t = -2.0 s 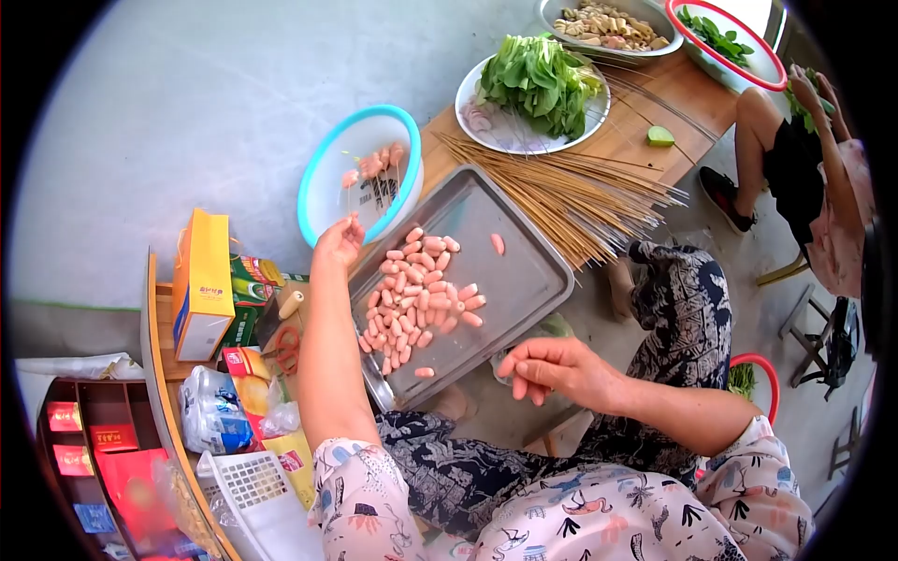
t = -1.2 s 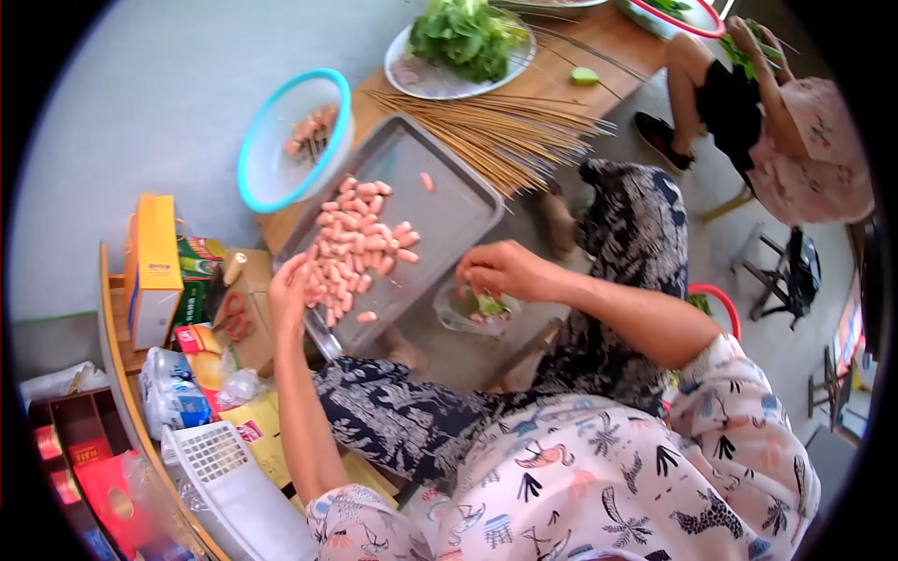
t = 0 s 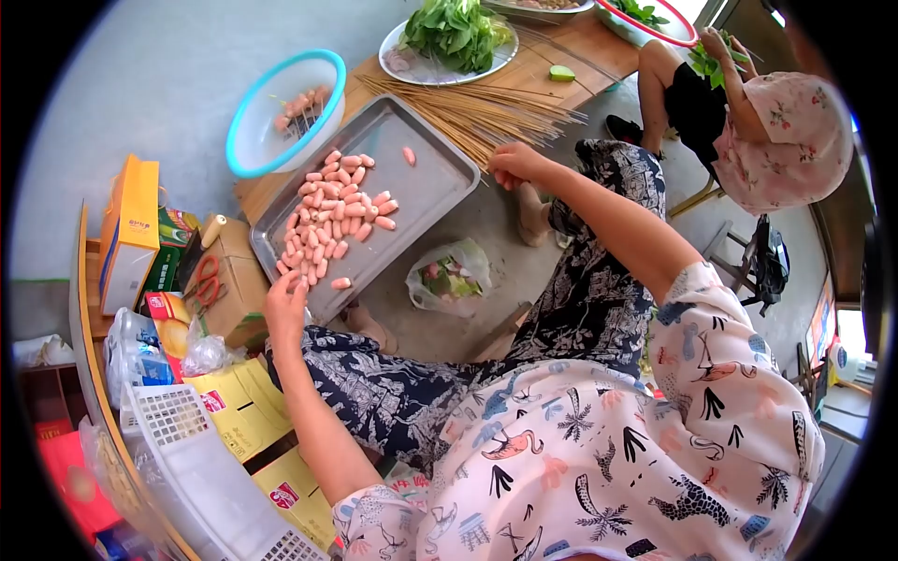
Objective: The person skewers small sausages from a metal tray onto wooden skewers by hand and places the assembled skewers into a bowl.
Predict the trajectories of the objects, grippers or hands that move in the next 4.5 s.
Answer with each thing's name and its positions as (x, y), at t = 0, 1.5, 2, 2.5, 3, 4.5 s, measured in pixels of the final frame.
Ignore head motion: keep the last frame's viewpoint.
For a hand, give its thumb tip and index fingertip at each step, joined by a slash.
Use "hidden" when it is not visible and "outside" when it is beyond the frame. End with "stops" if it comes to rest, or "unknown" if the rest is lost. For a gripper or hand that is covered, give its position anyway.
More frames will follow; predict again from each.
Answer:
wooden skewer: hidden (390, 246) (390, 238) (400, 267) stops
left hand: (303, 282)/(298, 271) (341, 256)/(344, 250) (345, 282)/(341, 279) (297, 251)/(302, 243) (303, 250)/(304, 238) (309, 251)/(304, 241)
right hand: (494, 165)/(499, 172) (390, 259)/(389, 269) (397, 248)/(400, 261) (406, 273)/(400, 280) stops

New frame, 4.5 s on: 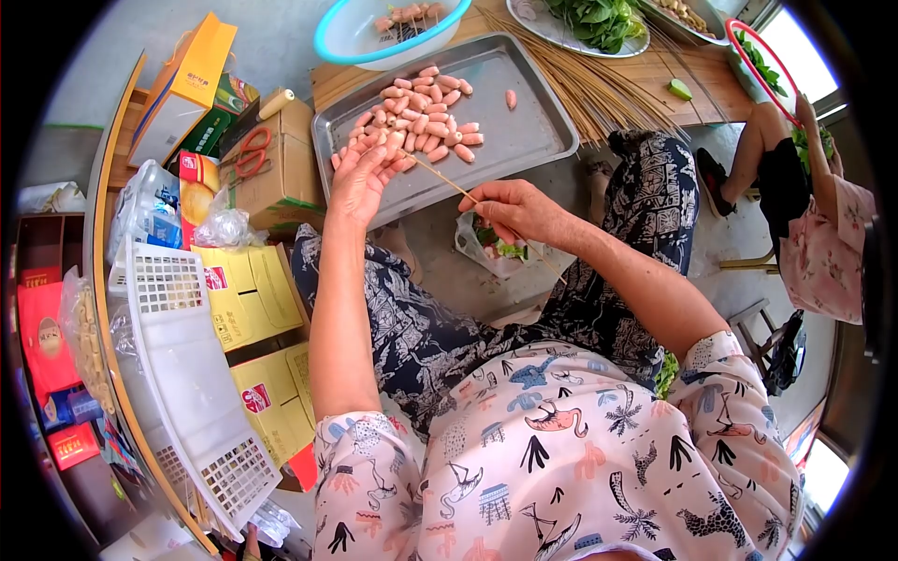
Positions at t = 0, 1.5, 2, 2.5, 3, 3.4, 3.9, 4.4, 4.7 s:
wooden skewer: (473, 201) (493, 175) (492, 179) (486, 184) (480, 186) stops
small pink sausage: (394, 143) (472, 145) (467, 150) (462, 161) (457, 169) stops
left hand: (382, 149)/(379, 138) (432, 166)/(434, 154) (436, 176)/(442, 158) (399, 132)/(402, 132) (388, 137)/(393, 131) (386, 137)/(390, 129) (383, 137)/(386, 130) (397, 139)/(394, 130) (398, 139)/(394, 129)
right hand: (480, 207)/(469, 214) (490, 171)/(478, 176) (487, 176)/(476, 182) (487, 183)/(476, 191) (484, 192)/(473, 200) stops

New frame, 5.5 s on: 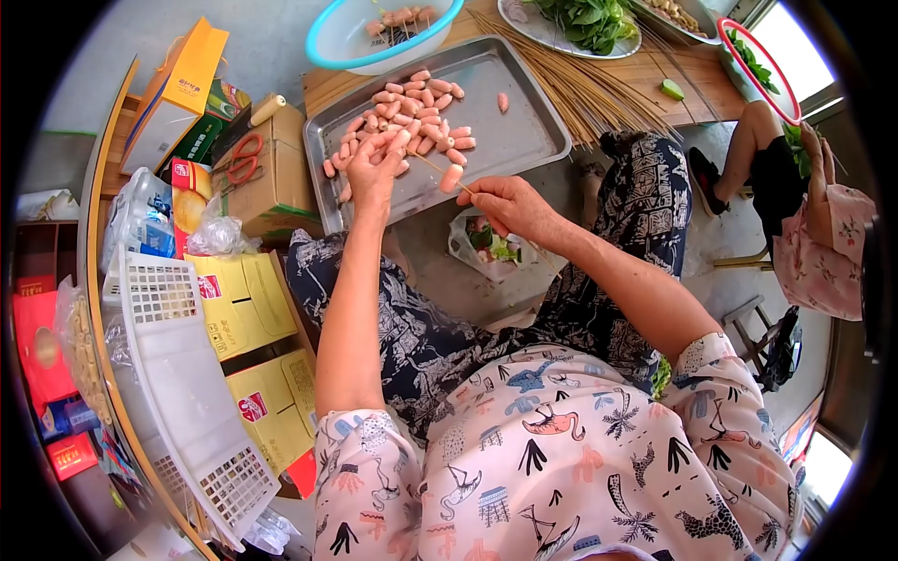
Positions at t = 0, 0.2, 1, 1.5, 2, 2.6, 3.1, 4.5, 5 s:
wooden skewer: (474, 195) (474, 196) (478, 194) (484, 191) (489, 193) (489, 196) (501, 186) (492, 197) (490, 200)
small pink sausage: (450, 178) (451, 178) (454, 171) (466, 168) (470, 169) (468, 164) (482, 144) (461, 175) (460, 175)
small pink sausage: (398, 142) (402, 143) (422, 144) (449, 149) (456, 153) (458, 154) (475, 135) (450, 166) (449, 165)
left hand: (401, 147)/(397, 135) (404, 147)/(401, 137) (419, 150)/(419, 134) (448, 161)/(450, 143) (459, 166)/(459, 147) (466, 170)/(463, 148) (450, 171)/(464, 155) (392, 143)/(394, 138) (396, 138)/(399, 134)
right hand: (476, 198)/(467, 208) (475, 199)/(467, 208) (477, 192)/(466, 202) (477, 181)/(467, 191) (479, 178)/(474, 191) (474, 180)/(472, 191) (491, 160)/(478, 168) (478, 189)/(467, 198) (478, 189)/(466, 199)

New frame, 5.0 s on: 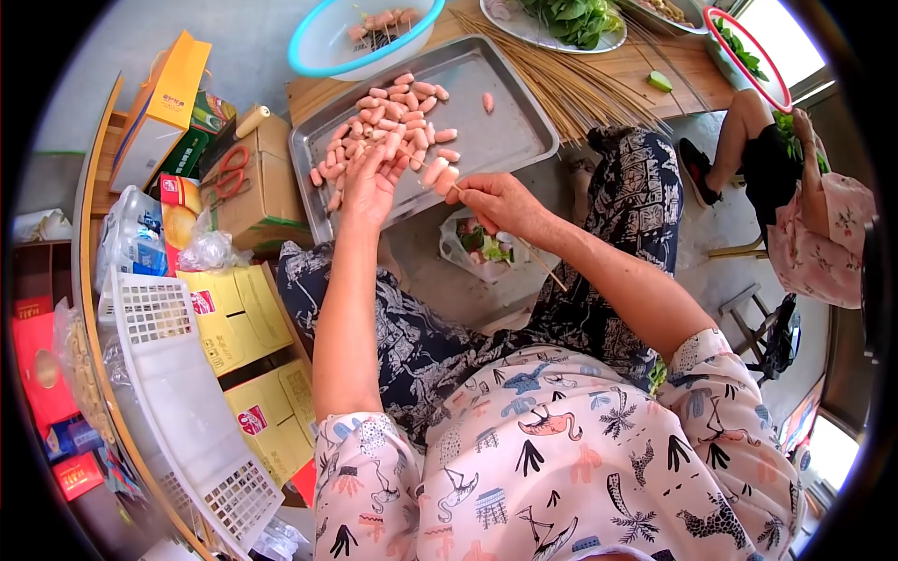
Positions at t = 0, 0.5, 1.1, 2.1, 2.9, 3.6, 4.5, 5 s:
small pink sausage: (393, 146) (394, 146) (397, 146) (425, 161) (433, 154) (421, 165) (412, 174) (412, 174)
small pink sausage: hidden hidden hidden hidden hidden (365, 160) (380, 158) (389, 160)
left hand: (380, 146)/(383, 140) (381, 148)/(386, 138) (386, 148)/(386, 138) (420, 154)/(424, 144) (353, 196)/(349, 191) (358, 166)/(361, 159) (368, 162)/(372, 152) (375, 163)/(379, 154)

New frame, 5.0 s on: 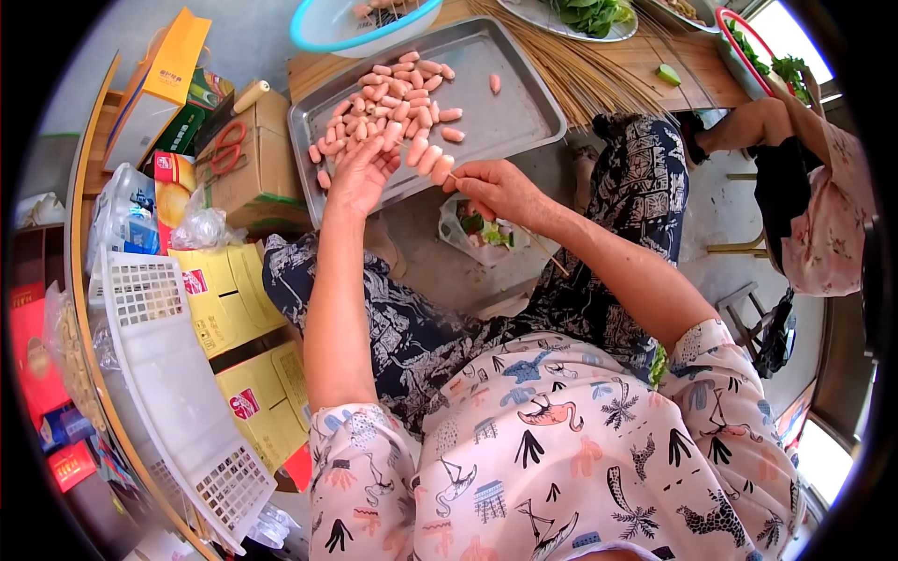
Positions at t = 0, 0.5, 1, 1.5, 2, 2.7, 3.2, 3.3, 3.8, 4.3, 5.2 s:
wooden skewer: (473, 194) (472, 191) (472, 185) (467, 185) (468, 186) (462, 178) (501, 145) (503, 142) (356, 73) (350, 16) (367, 24)
small pink sausage: (442, 168) (443, 168) (443, 160) (436, 162) (435, 161) (436, 144) (502, 80) (509, 76) (368, 13) outside hidden
small pink sausage: (429, 160) (430, 159) (430, 151) (423, 153) (423, 151) (426, 134) (499, 65) (506, 61) (368, 5) outside hidden
small pink sausage: (417, 150) (418, 149) (417, 141) (410, 141) (410, 141) (417, 125) (498, 52) (505, 48) outside outside hidden
small pink sausage: (391, 136) (401, 138) (404, 133) (397, 134) (399, 133) (408, 116) (495, 39) (504, 37) outside outside hidden
left hand: (377, 139)/(382, 130) (389, 138)/(397, 131) (409, 136)/(418, 129) (412, 134)/(418, 124) (427, 143)/(425, 128) (438, 140)/(435, 122) (528, 221)/(533, 216) (533, 223)/(535, 214) (376, 116)/(382, 110) (352, 32)/(355, 36) (336, 117)/(334, 112)
right hand: (460, 183)/(452, 193) (460, 184)/(451, 191) (460, 176)/(453, 187) (455, 179)/(445, 187) (454, 176)/(443, 184) (458, 164)/(448, 176) (506, 104)/(486, 107) (511, 102)/(489, 104) (510, 122)/(490, 121) (538, 127)/(513, 131) (627, 74)/(604, 72)

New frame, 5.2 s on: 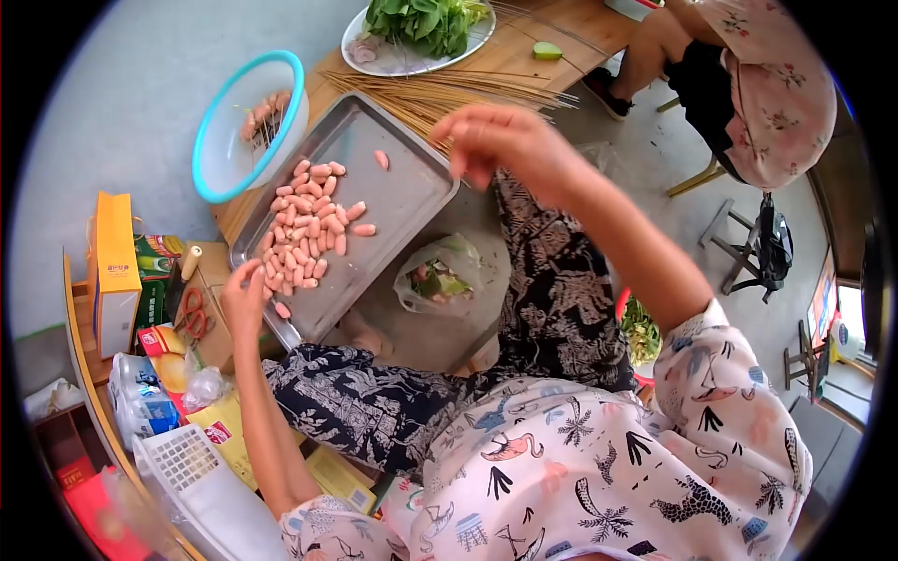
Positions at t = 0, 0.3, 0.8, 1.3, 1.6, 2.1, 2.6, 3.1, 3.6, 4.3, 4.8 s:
wooden skewer: hidden hidden hidden hidden (485, 134) (357, 323) (346, 291) (364, 238) (364, 228) (393, 186) (407, 202)
left hand: (260, 268)/(257, 262) (280, 289)/(280, 282) (288, 280)/(287, 273) (295, 278)/(292, 270) (292, 278)/(291, 271) (258, 275)/(273, 259) (295, 265)/(306, 263) (310, 178)/(306, 169) (324, 193)/(316, 184) (392, 173)/(387, 159) (346, 250)/(348, 233)
right hand: (457, 130)/(437, 140) (499, 119)/(498, 120) (501, 123)/(507, 117) (495, 129)/(502, 128) (488, 125)/(490, 135) (382, 323)/(386, 327) (336, 286)/(335, 276) (347, 210)/(355, 218) (350, 212)/(361, 218) (381, 163)/(387, 173) (389, 176)/(392, 183)

